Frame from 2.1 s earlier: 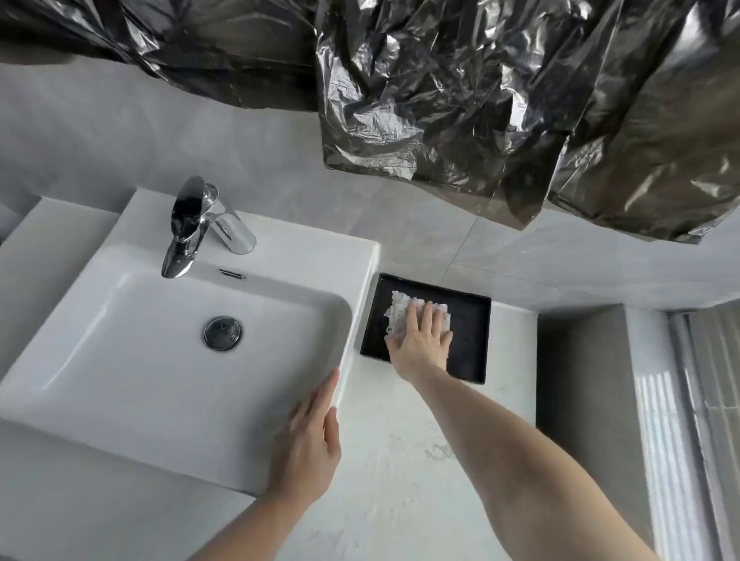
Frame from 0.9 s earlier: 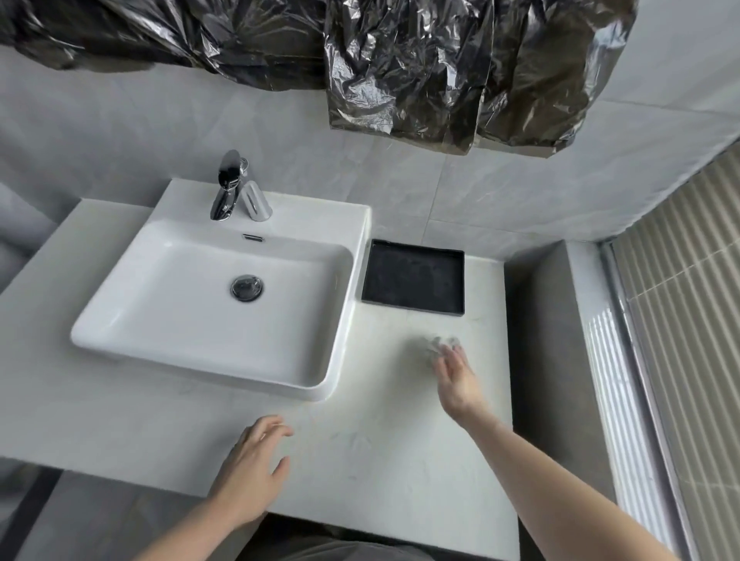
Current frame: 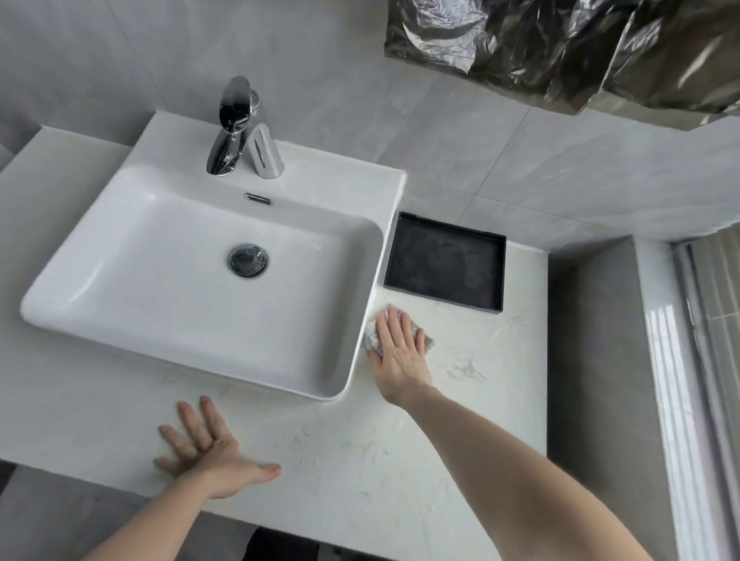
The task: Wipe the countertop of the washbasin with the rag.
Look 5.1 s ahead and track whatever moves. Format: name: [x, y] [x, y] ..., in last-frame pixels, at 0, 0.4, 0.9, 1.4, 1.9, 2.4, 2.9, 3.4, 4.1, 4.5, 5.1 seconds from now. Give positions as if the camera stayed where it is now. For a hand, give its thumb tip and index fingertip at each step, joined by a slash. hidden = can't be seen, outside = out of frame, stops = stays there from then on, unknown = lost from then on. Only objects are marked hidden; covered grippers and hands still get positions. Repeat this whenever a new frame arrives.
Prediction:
small white-grey rag: [393, 335] [485, 349] [401, 329] [518, 350] [399, 336] [520, 345] [389, 327] [504, 358] [461, 356] [515, 361] [403, 362]
left hand: [289, 457]/[196, 406] [291, 465]/[201, 405] [292, 465]/[203, 406] [293, 467]/[206, 404] stops
right hand: [376, 346]/[387, 315] [478, 356]/[484, 329] [392, 336]/[395, 313] [512, 350]/[510, 336] [384, 349]/[388, 318] [525, 352]/[524, 341] [374, 335]/[381, 309] [499, 374]/[510, 344] [446, 364]/[466, 337] [513, 364]/[513, 349] [396, 377]/[403, 345]

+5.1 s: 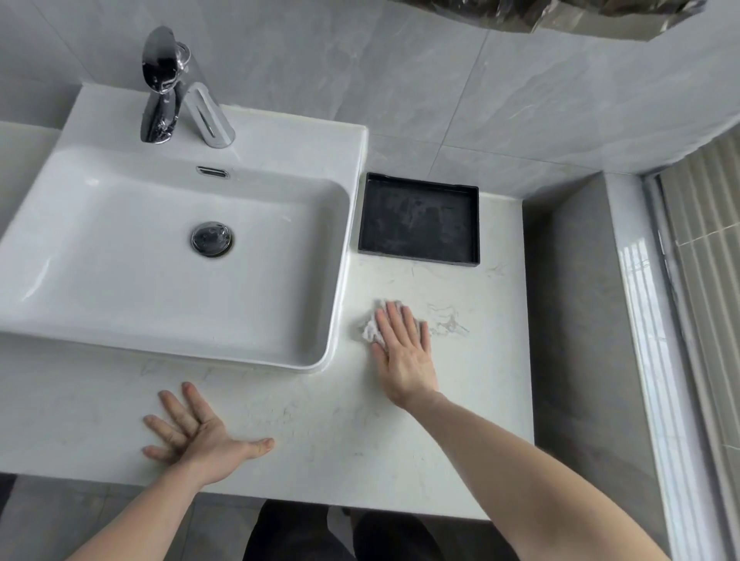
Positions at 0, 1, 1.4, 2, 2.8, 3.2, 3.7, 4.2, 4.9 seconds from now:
small white-grey rag: [385, 325] [396, 347] [536, 347] [378, 360] [347, 376] [439, 383] [422, 368] [437, 390] [355, 417]
right hand: [379, 341]/[384, 308] [390, 366]/[394, 331] [535, 358]/[541, 333] [370, 379]/[373, 342] [344, 391]/[343, 358] [433, 400]/[444, 364] [425, 382]/[424, 352] [433, 411]/[446, 377] [348, 437]/[360, 398]

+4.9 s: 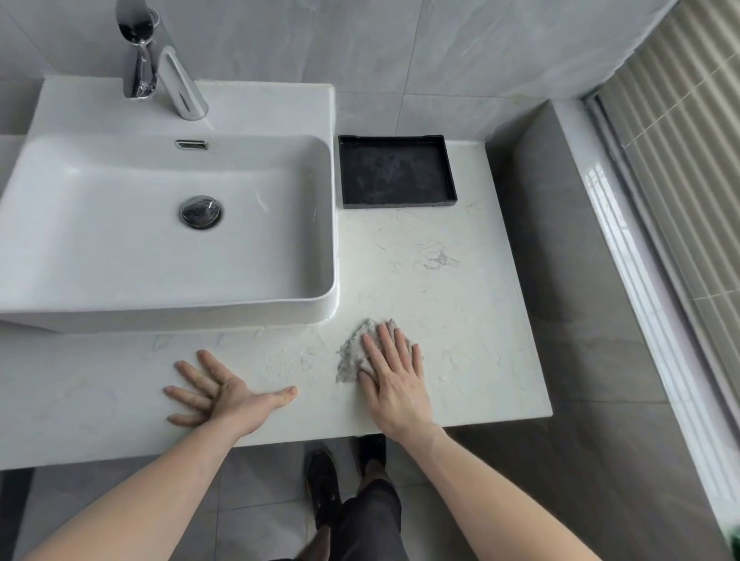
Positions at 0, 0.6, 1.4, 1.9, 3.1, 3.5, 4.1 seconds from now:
small white-grey rag: [370, 349] [444, 341] [525, 361] [385, 383] [472, 372] [440, 339] [462, 357]
right hand: [367, 369]/[371, 331] [448, 357]/[447, 331] [528, 378]/[534, 353] [379, 406]/[383, 366] [475, 394]/[477, 363] [453, 363]/[445, 331] [463, 376]/[472, 348]

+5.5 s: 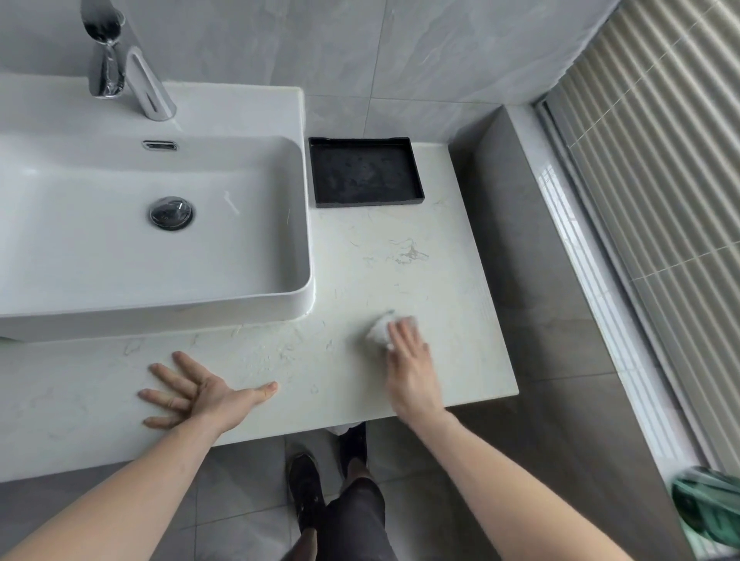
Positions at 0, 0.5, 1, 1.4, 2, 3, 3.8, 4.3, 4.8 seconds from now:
small white-grey rag: [392, 331] [433, 366] [416, 375] [355, 379] [398, 345] [249, 347] [158, 359] [251, 334] [139, 354]
left hand: [290, 386]/[187, 360] [290, 385]/[188, 359] [289, 382]/[187, 357] [278, 391]/[184, 357] [205, 455]/[178, 409] outside outside stops
right hand: [393, 348]/[394, 322] [436, 387]/[443, 356] [409, 391]/[415, 360] [351, 403]/[362, 362] [410, 355]/[422, 330] [250, 368]/[261, 338] [148, 386]/[162, 341] [254, 354]/[260, 326] [117, 376]/[141, 340]

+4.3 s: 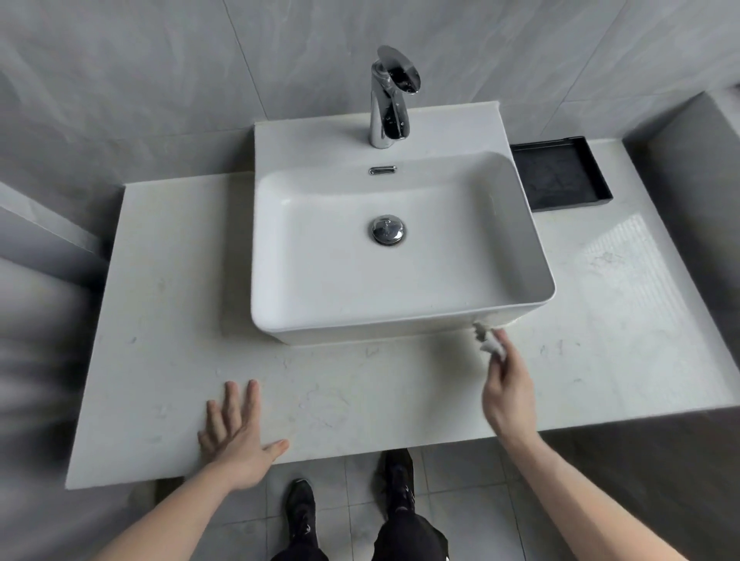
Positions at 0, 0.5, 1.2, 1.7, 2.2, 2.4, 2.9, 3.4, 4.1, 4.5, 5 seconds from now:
small white-grey rag: [489, 340] [380, 356] [528, 366] [390, 382] [484, 373] [534, 373] [358, 412] [330, 416] [203, 437] [147, 447] [299, 402]
left hand: [288, 442]/[251, 384] [289, 443]/[249, 386] [289, 446]/[253, 387] [289, 446]/[253, 387] [290, 446]/[253, 387] [289, 446]/[252, 387] [280, 444]/[253, 387] [105, 427]/[103, 394] [79, 414]/[105, 410] [64, 414]/[107, 422] [74, 414]/[103, 407]
right hand: [498, 359]/[497, 333] [365, 376]/[378, 344] [530, 387]/[538, 362] [385, 412]/[387, 373] [488, 394]/[487, 365] [535, 391]/[538, 365] [349, 439]/[349, 400] [336, 441]/[335, 408] [197, 470]/[196, 427] [162, 463]/[154, 432] [288, 422]/[298, 389]

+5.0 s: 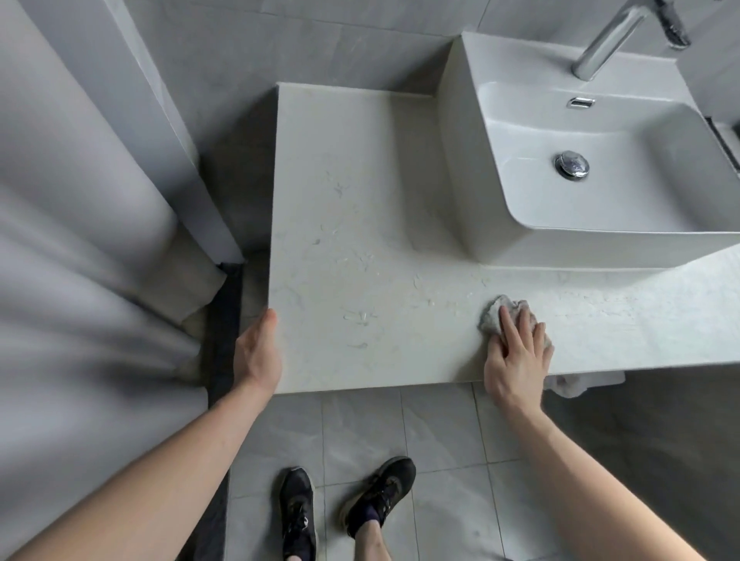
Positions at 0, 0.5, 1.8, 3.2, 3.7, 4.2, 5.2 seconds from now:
small white-grey rag: [509, 318] [299, 341] [379, 266] [279, 237] [413, 228] [294, 262] [342, 250]
right hand: [495, 339]/[503, 307] [311, 372]/[287, 335] [392, 284]/[377, 259] [309, 255]/[281, 229] [415, 254]/[420, 227] [323, 277]/[294, 241] [368, 266]/[346, 233]

